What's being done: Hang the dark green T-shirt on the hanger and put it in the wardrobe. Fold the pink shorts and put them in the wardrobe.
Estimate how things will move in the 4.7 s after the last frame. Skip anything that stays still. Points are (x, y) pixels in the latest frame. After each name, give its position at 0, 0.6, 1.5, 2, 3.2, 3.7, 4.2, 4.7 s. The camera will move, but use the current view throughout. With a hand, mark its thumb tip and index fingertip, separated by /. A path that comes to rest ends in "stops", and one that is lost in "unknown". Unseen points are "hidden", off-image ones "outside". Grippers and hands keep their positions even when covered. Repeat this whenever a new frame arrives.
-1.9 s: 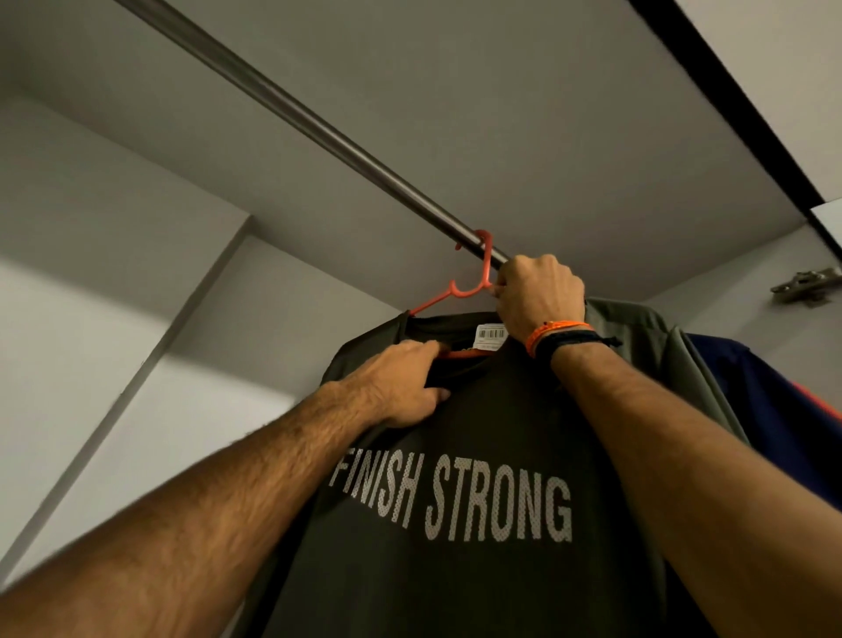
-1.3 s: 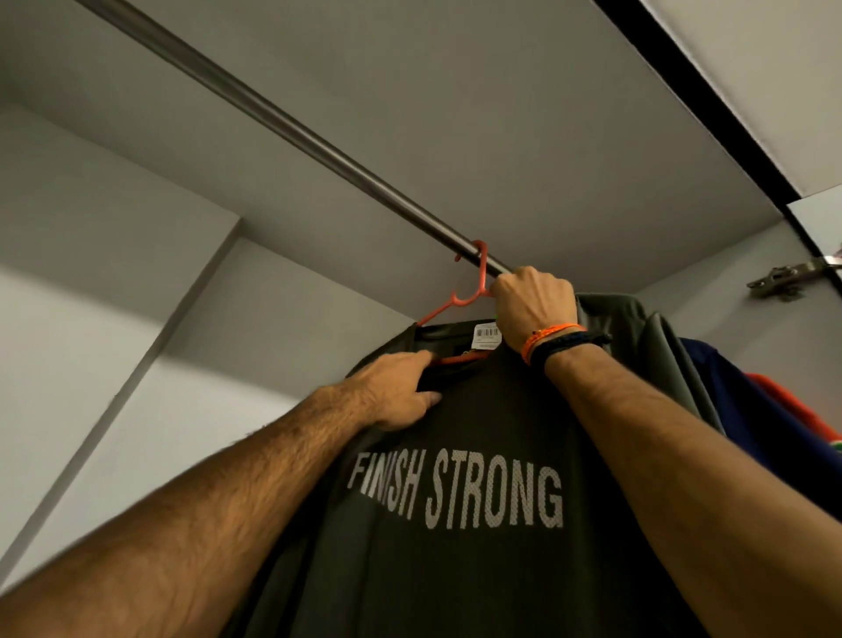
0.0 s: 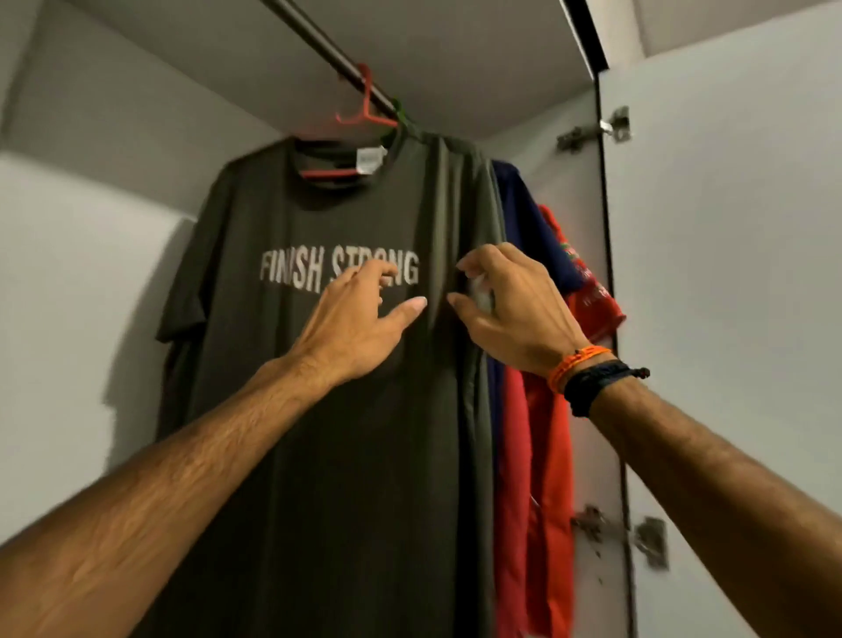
left hand: (422, 298)/(399, 266) outside unknown

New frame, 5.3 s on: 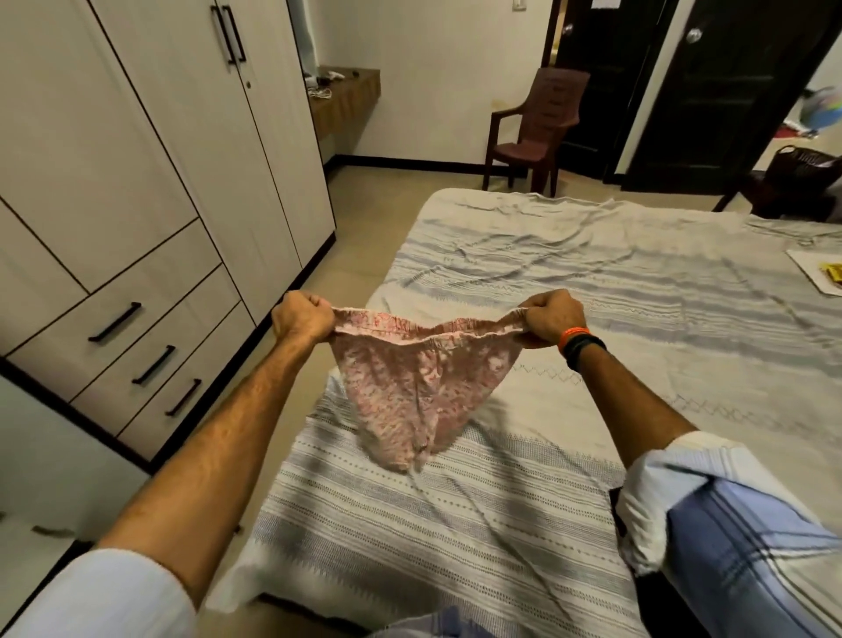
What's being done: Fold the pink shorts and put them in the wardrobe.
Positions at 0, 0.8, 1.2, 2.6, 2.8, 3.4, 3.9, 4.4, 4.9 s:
pink floral shorts: (421, 381) (427, 403) (426, 398) (423, 402) (424, 391) (416, 411) (403, 434) (393, 461) (358, 329)
left hand: (321, 308)/(327, 314) (323, 328)/(327, 336) (337, 340)/(334, 329) (426, 345)/(436, 319) (419, 367)/(435, 316) (382, 371)/(374, 366) (374, 409)/(361, 417) (349, 380)/(336, 396) (304, 332)/(306, 331)
right hand: (529, 317)/(518, 321) (524, 330)/(514, 327) (522, 349)/(509, 327) (419, 334)/(408, 323) (421, 327)/(416, 320) (448, 335)/(441, 330) (442, 385)/(469, 396) (411, 360)/(433, 368) (378, 308)/(386, 315)

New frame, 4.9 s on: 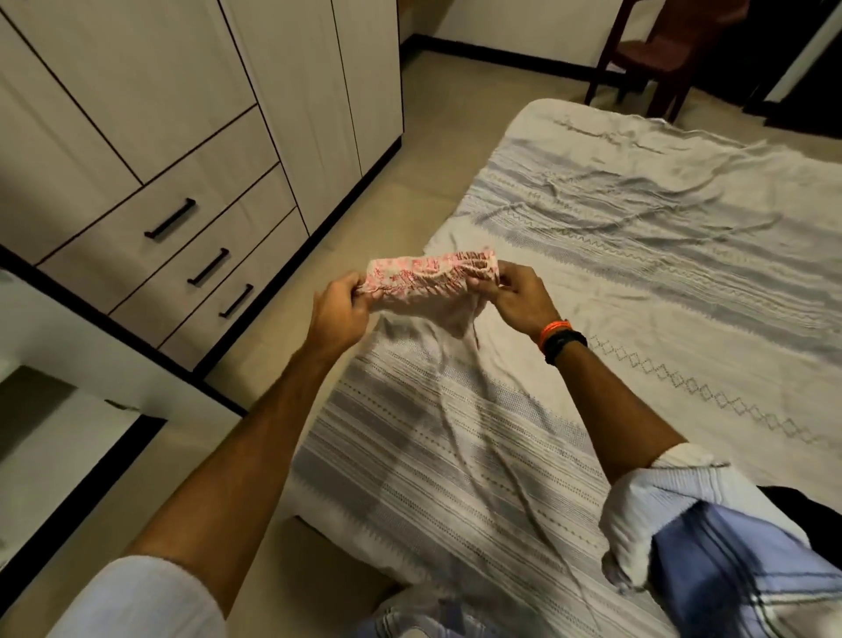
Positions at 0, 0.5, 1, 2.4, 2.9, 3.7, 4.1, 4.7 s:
pink floral shorts: (429, 287) (421, 438) (426, 468) (419, 465) (424, 462) (428, 464) (426, 468) (426, 461)
left hand: (370, 293)/(372, 290) (385, 509)/(384, 506) (399, 521)/(389, 530) (428, 489)/(427, 454) (443, 480)/(436, 447) (394, 443)/(385, 431) (393, 458)/(354, 445) (394, 446)/(382, 431)
right hand: (466, 280)/(472, 287) (466, 493)/(492, 510) (472, 509)/(499, 517) (448, 434)/(448, 438) (459, 429)/(454, 447) (451, 426)/(461, 434) (460, 453)/(490, 443) (448, 421)/(459, 409)

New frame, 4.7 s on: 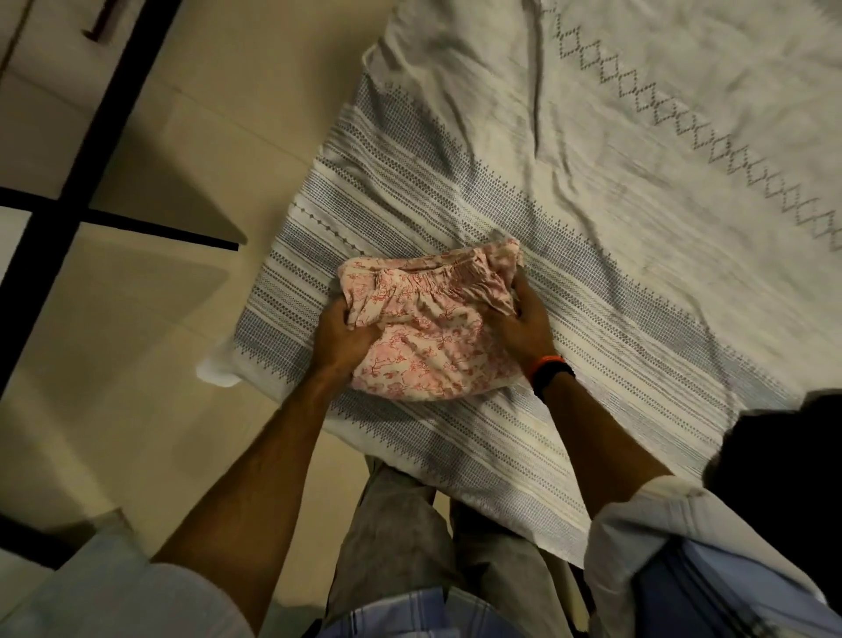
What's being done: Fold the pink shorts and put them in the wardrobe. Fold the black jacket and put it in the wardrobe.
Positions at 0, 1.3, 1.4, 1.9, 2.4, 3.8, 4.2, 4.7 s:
pink floral shorts: (429, 322) (367, 240) (388, 234) stops
black jacket: (781, 480) (781, 480) (781, 480) (781, 480) (781, 480) outside outside outside
left hand: (384, 325)/(366, 295) (427, 315)/(399, 276) (478, 333)/(447, 287) (761, 544)/(734, 489) outside/(827, 595) unknown
right hand: (472, 297)/(492, 271) (495, 308)/(517, 273) (561, 343)/(582, 304) (814, 593)/(840, 574) outside unknown

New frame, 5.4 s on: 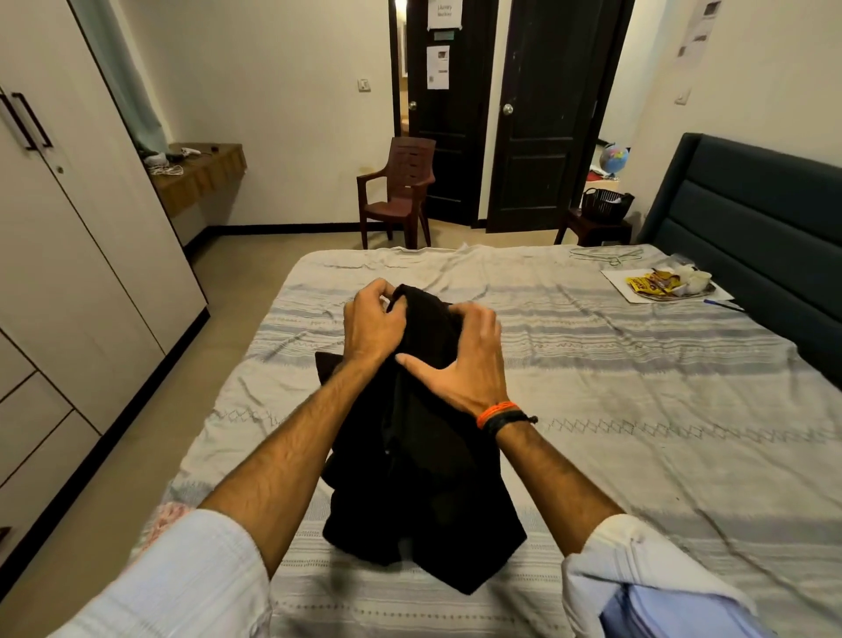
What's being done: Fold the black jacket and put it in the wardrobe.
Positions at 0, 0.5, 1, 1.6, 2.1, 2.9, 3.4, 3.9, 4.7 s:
left hand: (402, 292)/(399, 302) (385, 361)/(374, 356) (350, 324)/(356, 321) (401, 381)/(388, 363) (373, 349)/(337, 313) (405, 332)/(412, 319) (407, 399)/(371, 376) (345, 284)/(349, 297) (336, 309)/(328, 323)
right hand: (398, 356)/(450, 313) (431, 318)/(414, 300) (466, 344)/(464, 314) (437, 330)/(433, 316) (441, 339)/(433, 344) (433, 350)/(447, 304) (421, 299)/(423, 299) (453, 325)/(472, 308) (432, 308)/(434, 321)

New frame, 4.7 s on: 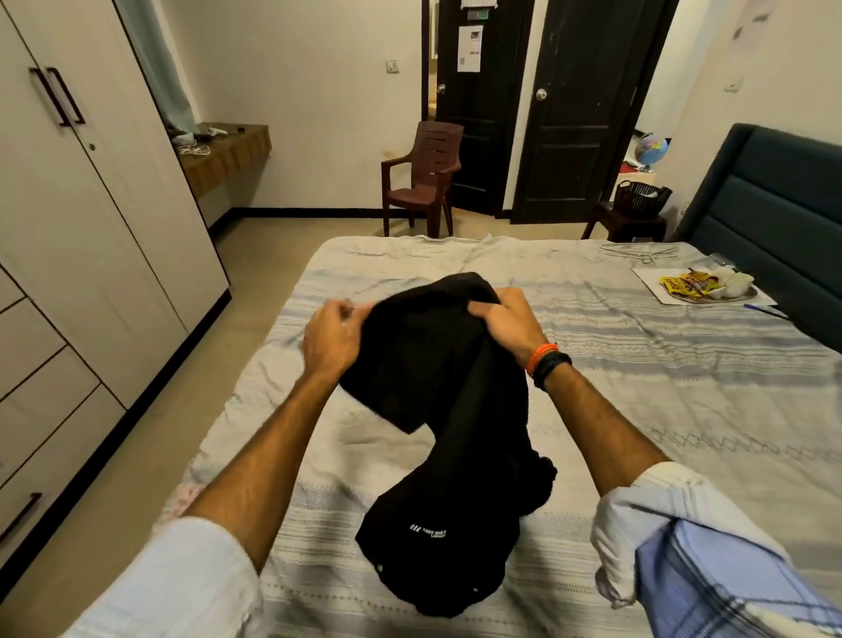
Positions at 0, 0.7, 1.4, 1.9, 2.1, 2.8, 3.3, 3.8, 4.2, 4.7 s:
black jacket: (454, 434) (451, 420) (454, 431) (441, 457) (443, 463) (437, 453) (414, 451) (411, 454) (432, 553) outside
left hand: (365, 301)/(355, 315) (422, 378)/(404, 354) (389, 332)/(391, 334) (381, 405)/(385, 381) (370, 430)/(378, 408) (355, 334)/(321, 329) (334, 324)/(326, 322) (297, 302)/(267, 311) (263, 387)/(246, 372) (173, 436)/(171, 405)
right hand: (467, 306)/(469, 319) (476, 264)/(463, 258) (491, 289)/(493, 301) (493, 317)/(500, 333) (497, 320)/(500, 326) (540, 315)/(538, 310) (565, 309)/(565, 304) (603, 311)/(613, 316) (675, 369)/(657, 353) outside/(836, 396)

